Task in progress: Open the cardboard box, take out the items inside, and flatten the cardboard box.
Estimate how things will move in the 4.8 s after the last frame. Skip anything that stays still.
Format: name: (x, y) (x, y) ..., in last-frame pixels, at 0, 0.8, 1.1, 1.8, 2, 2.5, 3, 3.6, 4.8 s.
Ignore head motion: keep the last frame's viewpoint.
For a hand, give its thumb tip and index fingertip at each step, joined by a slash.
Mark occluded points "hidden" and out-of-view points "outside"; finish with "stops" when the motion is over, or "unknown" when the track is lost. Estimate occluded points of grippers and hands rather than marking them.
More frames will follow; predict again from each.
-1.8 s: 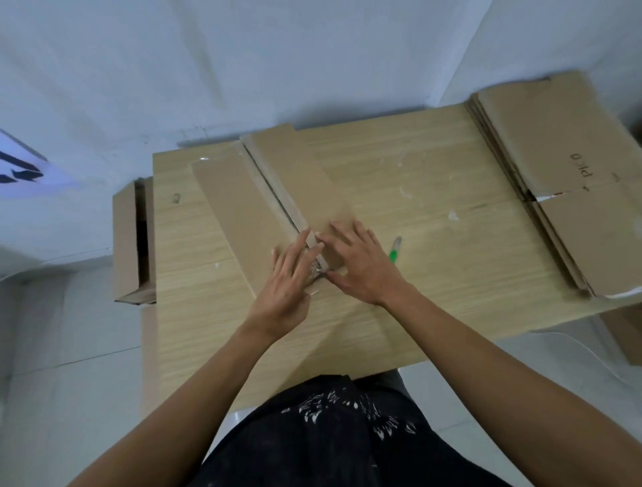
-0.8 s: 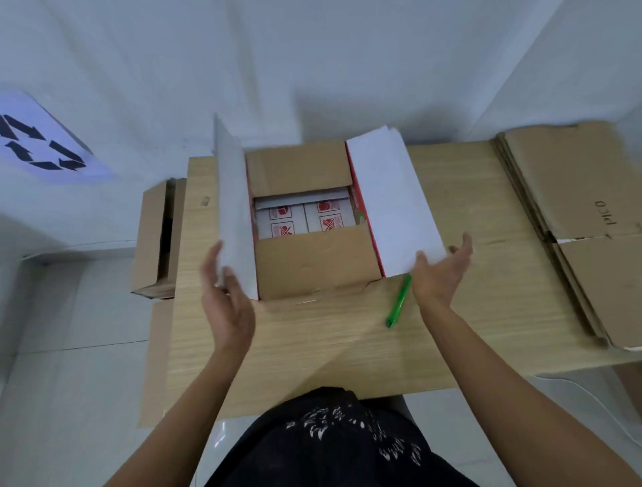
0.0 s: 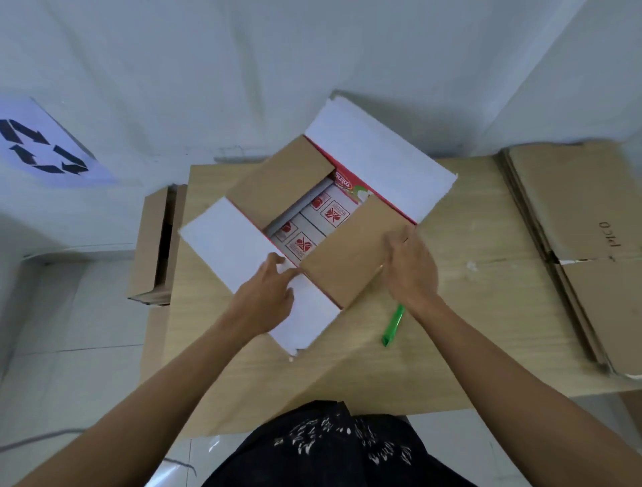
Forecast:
brown cardboard box with red and white printed interior: (319, 223) (316, 231) (318, 229) (332, 227) (317, 223) (308, 219) (258, 200) (315, 226) (314, 205)
left hand: (288, 287)/(301, 266) (294, 262)/(245, 225) (291, 250)/(237, 223) (266, 244)/(252, 222) (206, 235)/(205, 233) (175, 244)/(213, 251) (175, 230)/(227, 226) (242, 215)/(249, 223) (358, 289)/(346, 291)
right hand: (392, 255)/(387, 242) (323, 264)/(367, 225) (407, 250)/(425, 213) (345, 281)/(374, 261) (331, 291)/(349, 259) (325, 291)/(295, 263) (296, 209)/(323, 218) (378, 203)/(381, 195) (324, 185)/(335, 161)

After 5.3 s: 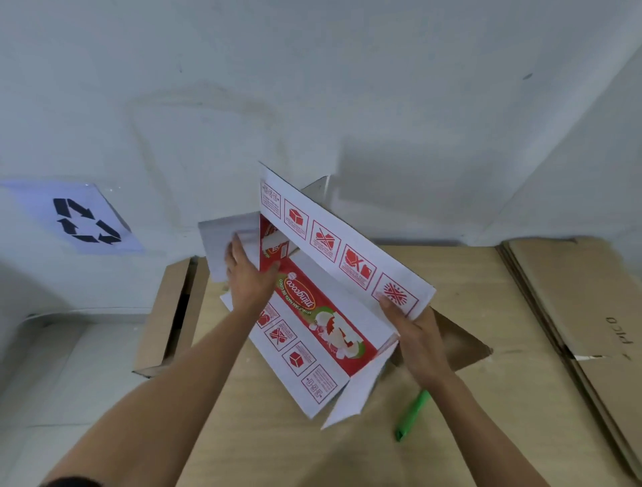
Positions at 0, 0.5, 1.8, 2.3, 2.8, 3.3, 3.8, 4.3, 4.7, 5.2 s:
brown cardboard box with red and white printed interior: (326, 296) (304, 282) (311, 355) (342, 352) (382, 320) (424, 245) (398, 254) (361, 351) (358, 356) (356, 354)
left hand: (280, 259)/(234, 235) (251, 300)/(228, 301) (264, 349)/(279, 351) (294, 349)/(296, 342) (370, 327)/(377, 309) (376, 238)/(378, 235) (310, 183)/(327, 181) (298, 317)/(275, 303) (362, 360)/(355, 327) (349, 368)/(341, 326)
right hand: (379, 297)/(380, 280) (327, 297)/(310, 289) (284, 405)/(300, 364) (349, 448)/(344, 378) (462, 353)/(437, 332) (514, 321)/(558, 308) (456, 306)/(455, 293) (434, 386)/(442, 384) (364, 359)/(378, 326) (370, 362)/(385, 328)

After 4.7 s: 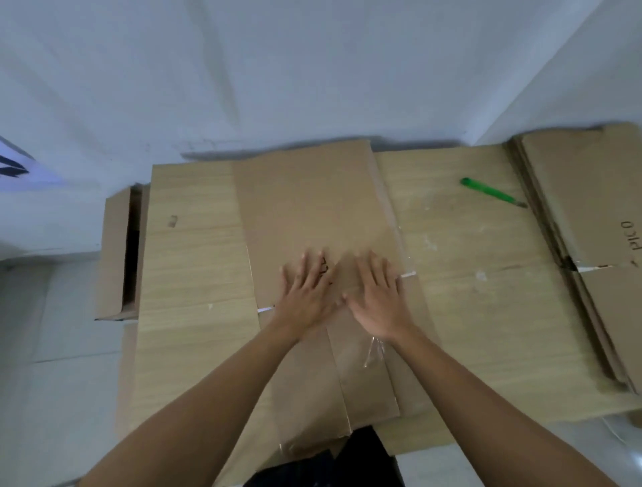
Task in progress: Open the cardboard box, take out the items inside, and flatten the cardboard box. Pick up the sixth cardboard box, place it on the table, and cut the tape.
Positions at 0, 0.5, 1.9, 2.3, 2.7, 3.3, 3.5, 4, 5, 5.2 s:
brown cardboard box with red and white printed interior: (336, 291) (334, 289) outside outside (637, 266) (635, 259) stops
left hand: (341, 296)/(332, 259) (327, 304)/(316, 259) (640, 271)/(637, 263) (626, 277)/(592, 260) (623, 287)/(569, 268) (578, 294)/(547, 270) (491, 337)/(472, 313) (183, 483)/(184, 454) (60, 320)/(65, 316) (95, 303)/(89, 301)
right hand: (343, 294)/(359, 256) (351, 295)/(368, 256) outside outside outside (638, 275)/(613, 251) (542, 300)/(524, 276) (276, 391)/(262, 356) (126, 292)/(150, 277) (158, 295)/(189, 284)

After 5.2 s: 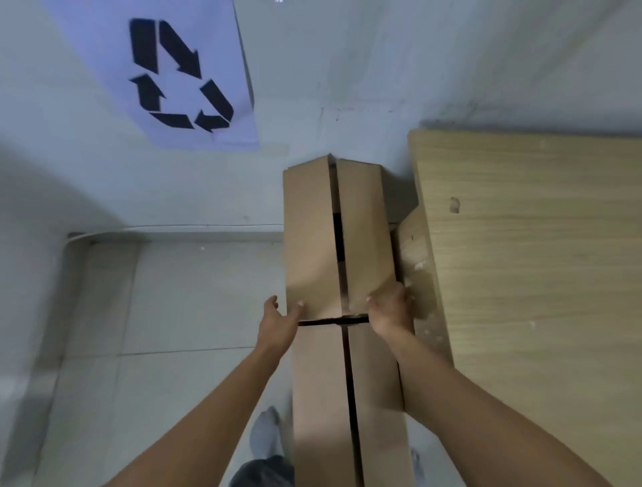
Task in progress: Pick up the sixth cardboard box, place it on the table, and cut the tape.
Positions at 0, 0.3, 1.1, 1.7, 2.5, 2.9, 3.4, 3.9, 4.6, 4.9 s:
brown cardboard box with taped seam: (338, 241) (342, 244) (556, 375) outside outside outside outside outside outside outside
left hand: (300, 300)/(273, 294) (315, 288)/(299, 290) outside/(356, 472) outside outside outside outside outside outside outside
right hand: (368, 295)/(397, 284) (365, 298)/(398, 289) outside outside outside outside outside outside outside outside

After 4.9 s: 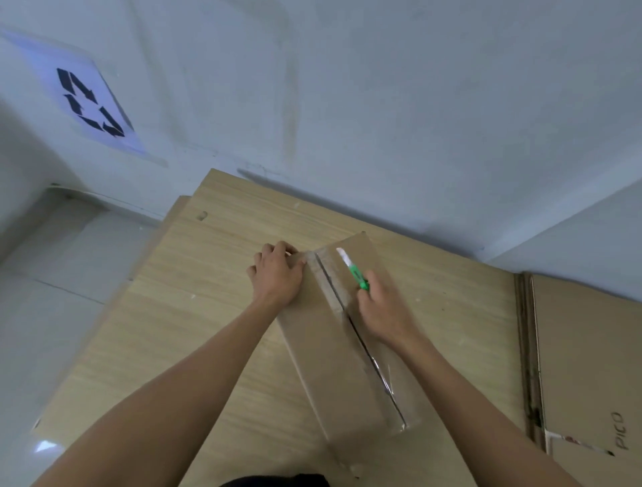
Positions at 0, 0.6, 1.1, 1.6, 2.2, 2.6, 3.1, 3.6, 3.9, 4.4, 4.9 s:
brown cardboard box with taped seam: (356, 343) (354, 344) (354, 343) (354, 338) (355, 331) (356, 331) (353, 331) (350, 334) (314, 329) (303, 338) (301, 340)
green utility knife: (356, 273) (325, 266) (327, 274) (350, 316) (395, 394) (422, 442) (435, 475) (427, 486) (427, 468) (409, 411) (406, 408)
left hand: (301, 256)/(295, 253) (298, 251)/(295, 251) (297, 251)/(295, 252) (297, 251)/(294, 252) (296, 250)/(293, 252) (297, 249)/(293, 252) (295, 255)/(293, 244) (444, 415)/(448, 370) (421, 359)/(411, 327) (411, 355)/(406, 326) (412, 354)/(404, 323)
right hand: (361, 287)/(359, 286) (328, 268)/(332, 271) (333, 277)/(334, 285) (355, 318)/(357, 325) (402, 398)/(399, 402) (429, 449)/(424, 443) (440, 486)/outside (429, 478)/(415, 482) (426, 446)/(415, 456) (407, 412)/(400, 429) (405, 411)/(397, 429)

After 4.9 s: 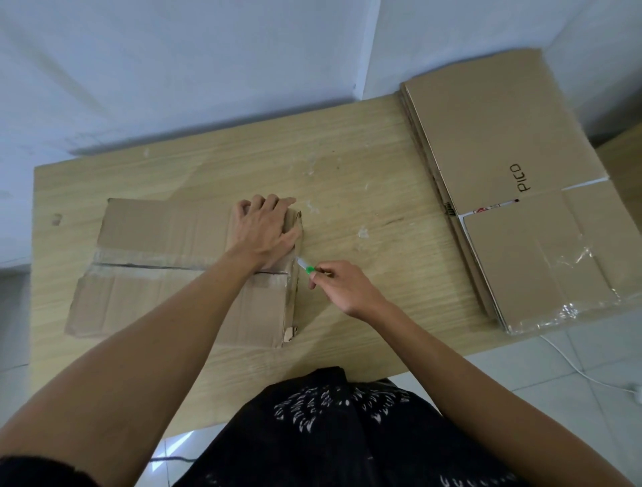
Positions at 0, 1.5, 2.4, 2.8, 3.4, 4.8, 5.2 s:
brown cardboard box with taped seam: (189, 271) (189, 273) (178, 279) (177, 279) (171, 280) (171, 293) (195, 270)
green utility knife: (313, 269) (314, 304) (293, 298) (291, 301) (288, 302) (304, 362) (313, 341)
left hand: (296, 222)/(292, 200) (300, 228)/(282, 203) (282, 246)/(271, 260) (282, 246)/(269, 261) (285, 247)/(268, 260) (237, 273)/(235, 257) (119, 255)/(67, 238)
right hand: (311, 272)/(311, 290) (310, 290)/(301, 303) (292, 298)/(283, 318) (291, 303)/(284, 324) (285, 303)/(280, 324) (289, 336)/(289, 355) (283, 313)/(286, 316)

